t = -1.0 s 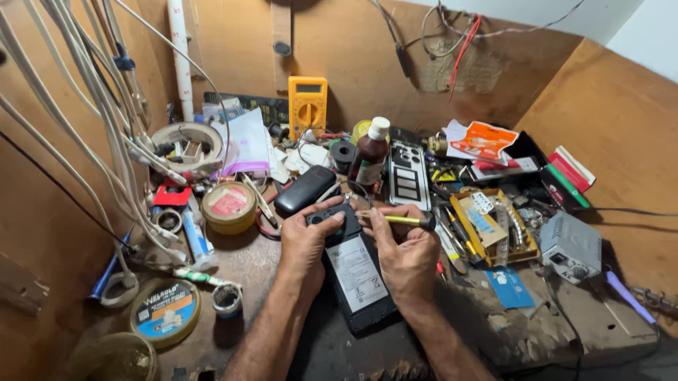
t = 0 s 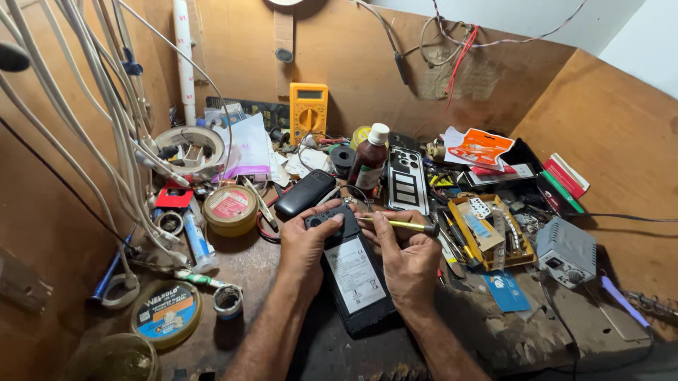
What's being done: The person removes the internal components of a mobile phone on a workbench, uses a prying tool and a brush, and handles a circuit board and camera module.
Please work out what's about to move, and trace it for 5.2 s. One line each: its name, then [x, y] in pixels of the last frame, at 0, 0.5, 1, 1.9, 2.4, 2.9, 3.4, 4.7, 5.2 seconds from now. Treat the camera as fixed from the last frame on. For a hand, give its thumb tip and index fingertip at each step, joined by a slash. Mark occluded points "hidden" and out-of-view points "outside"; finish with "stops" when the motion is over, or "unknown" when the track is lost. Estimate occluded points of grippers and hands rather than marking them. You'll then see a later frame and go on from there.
yellow-handled screwdriver: [404, 224] [413, 219] [385, 221] [388, 221] [387, 211] [421, 207] [407, 215] [383, 226] [383, 226]
black phone camera cover plate: [334, 225] [335, 224] [339, 226] [340, 227] [337, 219] [368, 200] [345, 207] [333, 201] [335, 201]
left hand: [340, 216]/[339, 199] [342, 218]/[342, 201] [318, 202]/[342, 204] [317, 200]/[341, 205] [298, 199]/[333, 205] [325, 195]/[346, 206] [322, 202]/[336, 211] [313, 204]/[330, 211] [314, 206]/[330, 210]
right hand: [377, 216]/[376, 216] [392, 211]/[387, 214] [371, 226]/[362, 234] [360, 229]/[362, 231] [364, 217]/[366, 221] [398, 209]/[401, 213] [387, 216]/[385, 223] [362, 232]/[363, 232] [361, 232]/[363, 232]

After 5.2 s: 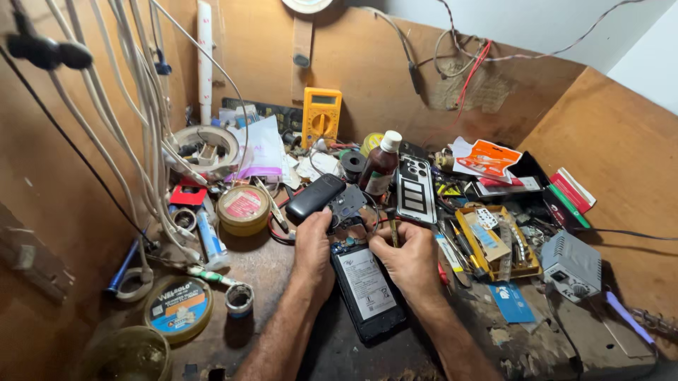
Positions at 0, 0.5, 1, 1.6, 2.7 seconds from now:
yellow-handled screwdriver: [394, 233] [419, 236] hidden hidden hidden
black phone camera cover plate: [349, 205] [344, 199] [343, 200] [359, 207] [370, 228]
left hand: [327, 209]/[343, 214] [324, 202]/[357, 208] [324, 203]/[357, 207] [336, 203]/[349, 217] [310, 201]/[348, 204]
right hand: [372, 237]/[374, 237] [409, 242]/[411, 233] [403, 240]/[411, 232] [378, 199]/[376, 203] [380, 225]/[383, 205]

